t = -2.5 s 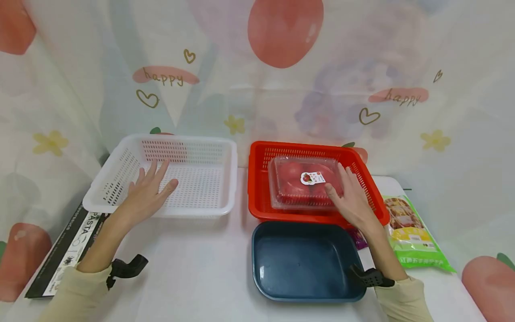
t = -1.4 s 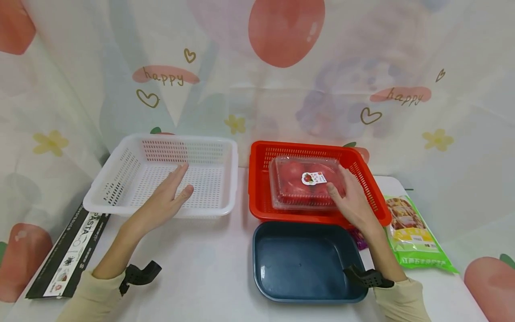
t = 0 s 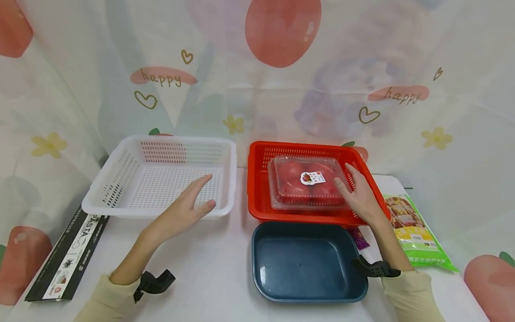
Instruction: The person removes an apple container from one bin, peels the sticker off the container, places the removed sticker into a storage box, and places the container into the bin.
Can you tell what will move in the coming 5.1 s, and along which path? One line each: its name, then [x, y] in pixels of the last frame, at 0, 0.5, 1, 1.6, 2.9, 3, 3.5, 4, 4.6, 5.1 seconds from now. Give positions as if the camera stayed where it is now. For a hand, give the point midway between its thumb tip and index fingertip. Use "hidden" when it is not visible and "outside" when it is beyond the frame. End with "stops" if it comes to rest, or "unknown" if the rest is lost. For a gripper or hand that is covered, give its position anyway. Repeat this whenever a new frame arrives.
left hand: [224, 188] [243, 195] [262, 201] [270, 194] [271, 195] unknown
right hand: [349, 173] [348, 172] [348, 170] [346, 170] [339, 174] stops

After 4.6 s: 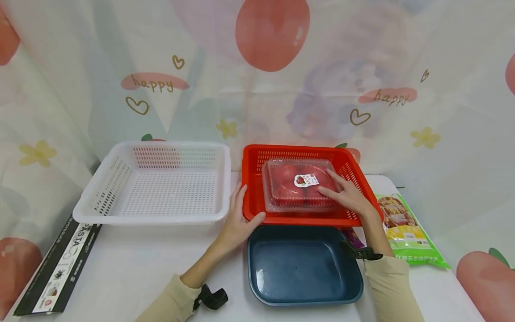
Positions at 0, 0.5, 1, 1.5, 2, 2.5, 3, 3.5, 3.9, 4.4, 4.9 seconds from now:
right hand: [333, 179] [334, 178] [337, 176] [339, 176] [339, 176] [340, 174] [339, 173] [342, 173] [343, 170] [345, 170] [347, 170]

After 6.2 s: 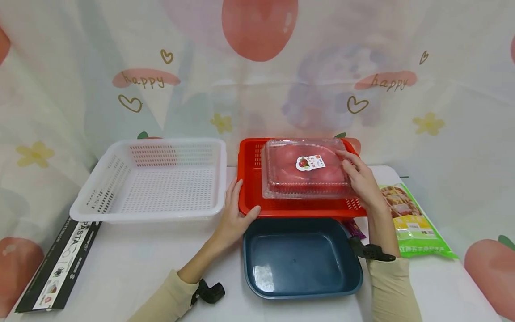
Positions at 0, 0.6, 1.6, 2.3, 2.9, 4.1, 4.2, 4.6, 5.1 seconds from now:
clear plastic container of red apples: [307, 168] [308, 167] [281, 175] [269, 178] [261, 182] [248, 190] stops
left hand: [262, 193] [262, 192] [241, 170] [228, 169] [215, 168] [199, 173] [199, 174] [201, 175] [204, 184]
right hand: [348, 154] [352, 151] [329, 152] [322, 158] [315, 172] [310, 188] [309, 189] [305, 190] [304, 192]

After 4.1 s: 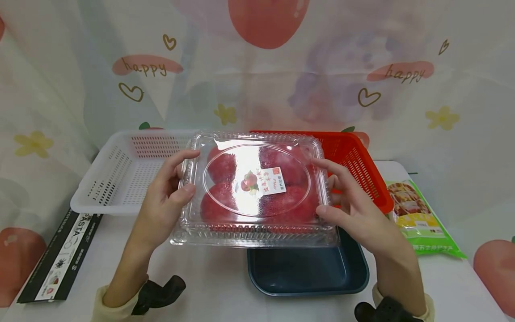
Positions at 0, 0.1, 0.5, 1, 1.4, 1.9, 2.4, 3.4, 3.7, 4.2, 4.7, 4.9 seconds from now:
clear plastic container of red apples: [256, 188] [255, 189] [254, 189] [254, 191] [253, 192] [252, 193] [247, 195] [244, 199] [242, 206] [240, 217] [230, 224] [224, 226]
left hand: [204, 169] [204, 169] [206, 171] [209, 181] [208, 180] [207, 184] [210, 185] [208, 188] [205, 193] [205, 199] [200, 202] [194, 204]
right hand: [321, 186] [319, 188] [316, 189] [314, 190] [313, 190] [311, 192] [305, 193] [302, 196] [301, 200] [298, 205] [289, 209] [283, 212]

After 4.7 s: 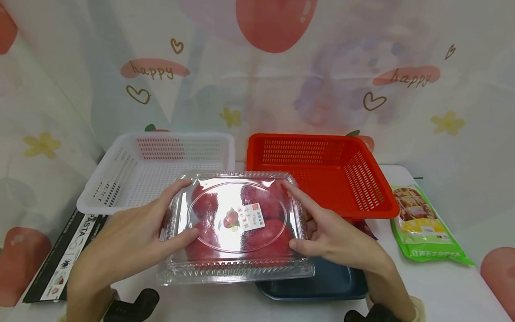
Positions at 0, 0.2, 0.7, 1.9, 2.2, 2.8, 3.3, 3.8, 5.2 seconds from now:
clear plastic container of red apples: [236, 226] [229, 229] [215, 231] [175, 269] stops
left hand: [206, 204] [200, 205] [185, 208] [147, 248] [147, 254] [150, 250] [150, 252] [152, 244] [167, 228]
right hand: [294, 212] [288, 215] [276, 219] [228, 257] [223, 263] [223, 258] [223, 262] [221, 261] [156, 278]

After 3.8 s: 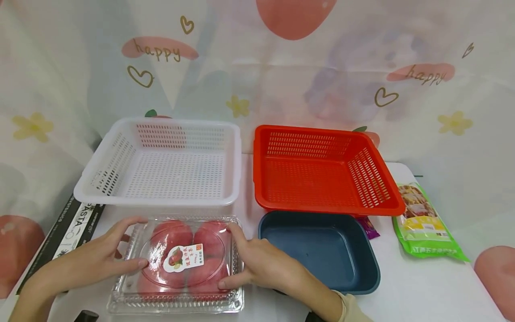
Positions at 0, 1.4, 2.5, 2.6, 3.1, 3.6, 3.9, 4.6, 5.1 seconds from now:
left hand: [157, 238] [172, 221] stops
right hand: [231, 257] [164, 273] [171, 267] [170, 266] [171, 264] [170, 266] [170, 266] [173, 260] [174, 261]

